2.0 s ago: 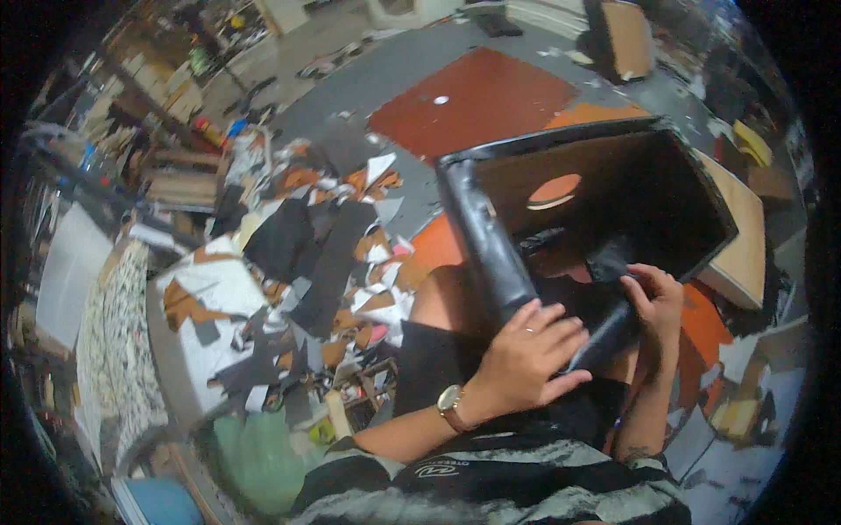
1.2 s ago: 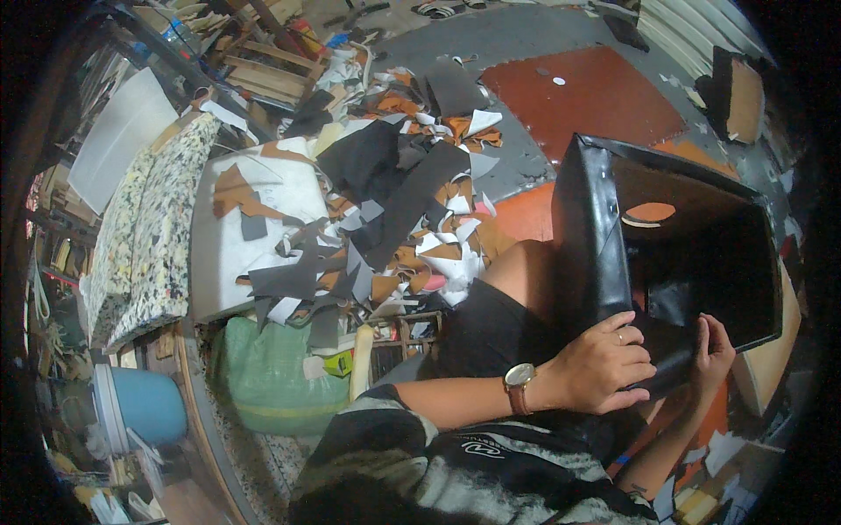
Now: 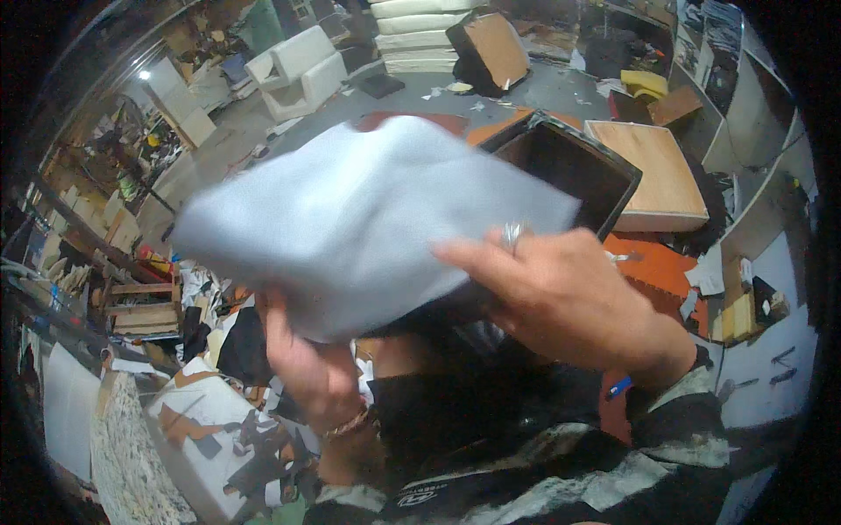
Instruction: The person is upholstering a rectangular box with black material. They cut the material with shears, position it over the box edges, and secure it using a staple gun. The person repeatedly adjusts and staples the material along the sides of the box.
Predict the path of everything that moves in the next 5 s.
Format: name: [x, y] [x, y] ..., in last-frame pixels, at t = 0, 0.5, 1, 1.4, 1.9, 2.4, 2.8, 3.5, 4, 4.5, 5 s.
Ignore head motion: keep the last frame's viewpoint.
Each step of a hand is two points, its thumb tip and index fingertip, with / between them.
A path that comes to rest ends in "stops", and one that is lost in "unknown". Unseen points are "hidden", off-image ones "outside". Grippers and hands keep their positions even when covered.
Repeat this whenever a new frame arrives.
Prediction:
black vinyl sheet with grey backing: [368, 217] [474, 357] [471, 363] [454, 357] [461, 364] [472, 367] [485, 375] [482, 384] [486, 377] [478, 386] [471, 392]
left hand: [277, 289]/[286, 255] [386, 458]/[385, 446] [397, 337]/[395, 317] [358, 349]/[354, 339] [361, 366]/[359, 359] [379, 373]/[378, 341] [467, 324]/[467, 310] [461, 333]/[452, 325] [437, 326]/[436, 325] [432, 338]/[440, 328] [436, 349]/[430, 339]
right hand: [499, 319]/[456, 278] [575, 399]/[562, 383] [488, 288]/[481, 269] [534, 278]/[505, 278] [525, 298]/[516, 290] [530, 303]/[523, 292] [523, 312]/[518, 298] [490, 321]/[484, 312] [496, 318]/[489, 309] [509, 326]/[470, 327] [498, 357]/[476, 339]

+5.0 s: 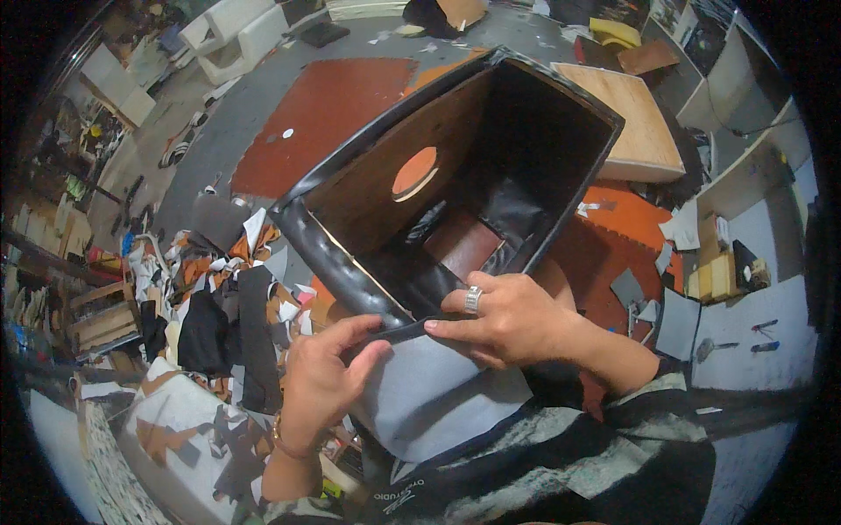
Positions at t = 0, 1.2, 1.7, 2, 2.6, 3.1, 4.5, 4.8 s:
black upholstered wooden box: [453, 186] [439, 199] [446, 196] [450, 194] [427, 208] [474, 169] [447, 189] [448, 187]
black vinyl sheet with grey backing: [434, 391] [350, 342] [351, 333] [321, 327] [430, 217] [456, 231] [350, 348] [340, 335]
left hand: [385, 344]/[377, 331] [345, 292]/[334, 269] [341, 346]/[339, 342] [283, 354]/[285, 343] [518, 144]/[498, 147] [367, 214]/[349, 193] [274, 239]/[275, 240] [278, 223]/[279, 221]
right hand: [461, 345]/[432, 327] [391, 366]/[379, 319] [397, 371]/[384, 317] [395, 372]/[384, 318] [429, 331]/[410, 292] [437, 323]/[404, 294] [424, 401]/[407, 347] [449, 393]/[414, 362]

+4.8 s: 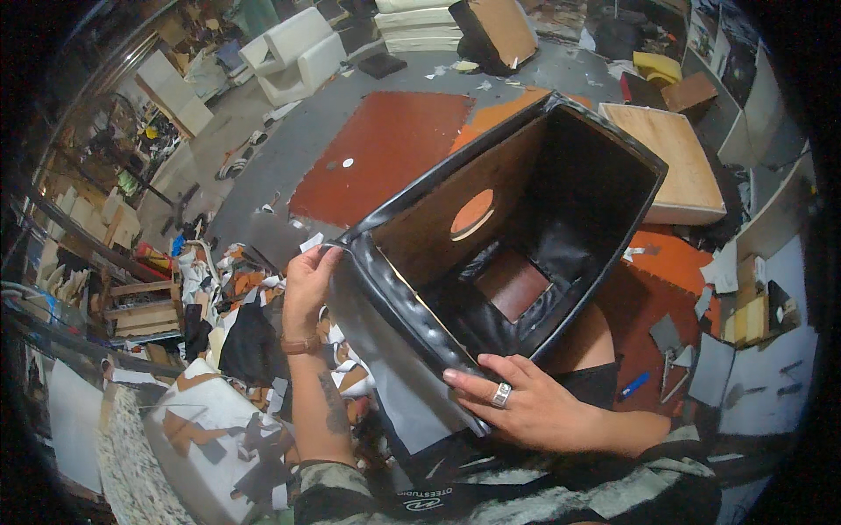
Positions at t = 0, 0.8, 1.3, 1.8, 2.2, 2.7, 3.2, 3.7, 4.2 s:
black upholstered wooden box: [506, 234] [515, 236] [512, 242] [513, 242] [513, 242] [516, 241] [512, 250] [524, 263] [520, 250]
black vinyl sheet with grey backing: [394, 361] [411, 373] [413, 385] [415, 393] [414, 393] [417, 380] [419, 378] [414, 398] [418, 401]
left hand: [343, 252]/[343, 250] [384, 280]/[362, 259] [405, 314]/[386, 283] [407, 334]/[376, 290] [407, 335]/[379, 292] [398, 305]/[380, 269] [444, 370]/[393, 298] [437, 372]/[387, 299] [452, 383]/[400, 304]
right hand: [489, 423]/[462, 392] [494, 419]/[468, 406] [486, 431]/[475, 421] [473, 437]/[473, 430] [482, 431]/[472, 423] [493, 415]/[480, 405] [498, 421]/[487, 413] outside [616, 426]/[628, 412]

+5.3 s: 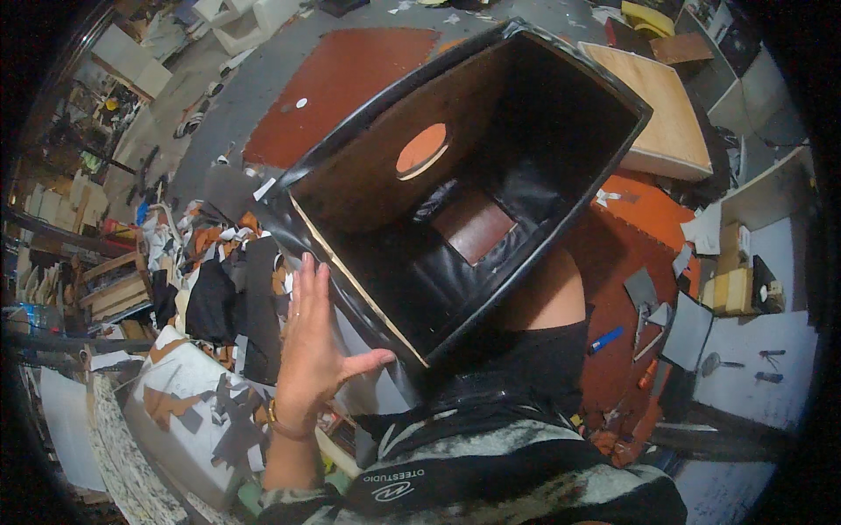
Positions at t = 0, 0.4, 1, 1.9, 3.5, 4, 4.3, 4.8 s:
black upholstered wooden box: [460, 190] [448, 193] [449, 189] [443, 201] stops
black vinyl sheet with grey backing: [355, 348] [352, 335] [331, 288] [317, 286] [326, 289] stops
yellow pneumatic staple gun: hidden [618, 373] [484, 286] [419, 290] [412, 290] [410, 285] stops
left hand: [388, 361]/[322, 265] [396, 354]/[323, 262] [409, 353]/[335, 257] [409, 356]/[333, 260] [410, 366]/[360, 303] [408, 364]/[357, 301] stops
right hand: [579, 427]/[586, 420] [607, 384]/[611, 370] [533, 281]/[450, 237] [451, 282]/[421, 263] [442, 290]/[431, 263] [439, 285]/[426, 261] [446, 275]/[432, 251] [439, 280]/[430, 251]

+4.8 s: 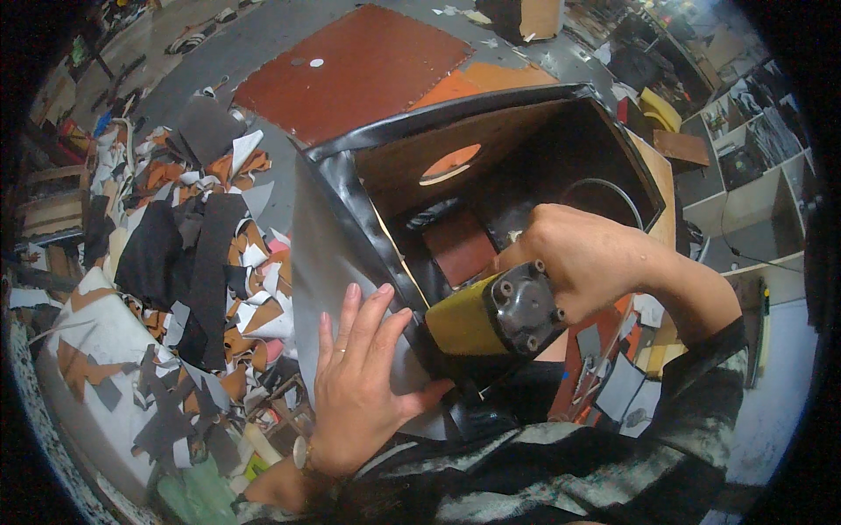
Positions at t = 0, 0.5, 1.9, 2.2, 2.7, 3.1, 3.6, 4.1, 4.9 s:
black upholstered wooden box: [476, 223] [478, 225] [525, 194] [513, 195] stops
black vinyl sheet with grey backing: [348, 289] [348, 289] [330, 310] [284, 384] [427, 484] stops
yellow pneumatic staple gun: [495, 314] [482, 315] [503, 294] [403, 290] [444, 295] [409, 300] [375, 291] [387, 310] [398, 319]
strip of staples: hidden hidden hidden hidden hidden hidden hidden [282, 301] [305, 355]
left hand: [438, 387]/[403, 317] [439, 390]/[403, 314] [424, 352]/[348, 259] [418, 376]/[357, 267] [309, 413]/[304, 410] [301, 425]/[296, 433] [252, 368]/[245, 362] [297, 315]/[313, 295] [363, 371]/[353, 330]
right hand: [529, 318]/[517, 286] [517, 324]/[505, 290] [568, 194]/[509, 295] [442, 219]/[383, 258] [475, 224]/[417, 262] [447, 234]/[396, 275] [415, 234]/[369, 287] [420, 239]/[366, 295] [440, 246]/[373, 292]

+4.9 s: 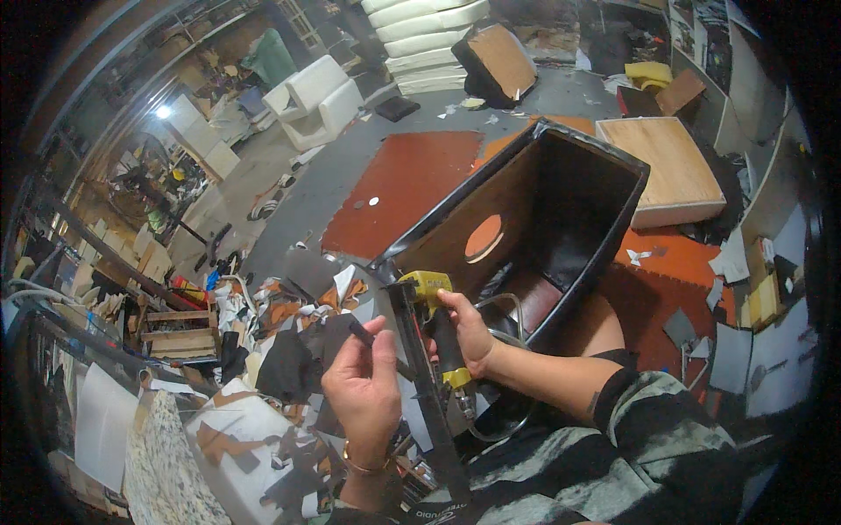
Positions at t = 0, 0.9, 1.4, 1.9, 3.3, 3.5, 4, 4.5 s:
black upholstered wooden box: [519, 236] [519, 236] [519, 236] [519, 236] [503, 267] stops
black vinyl sheet with grey backing: [418, 413] [418, 413] [418, 413] [418, 413] [409, 316] [406, 317] [398, 320] [393, 322]
yellow pneumatic staple gun: [431, 335] [430, 335] [406, 315] [411, 317] [500, 309] [493, 313] stops
left hand: [383, 333]/[383, 323] [407, 303]/[362, 267] [360, 260]/[357, 255] [360, 266]/[361, 257] [463, 362]/[439, 330] stops
right hand: [441, 287]/[412, 322] [435, 285]/[406, 318] [421, 306]/[384, 328] [421, 294]/[402, 318] [549, 293]/[472, 285] [527, 301]/[488, 292] [518, 304]/[498, 297] [513, 304]/[494, 298]

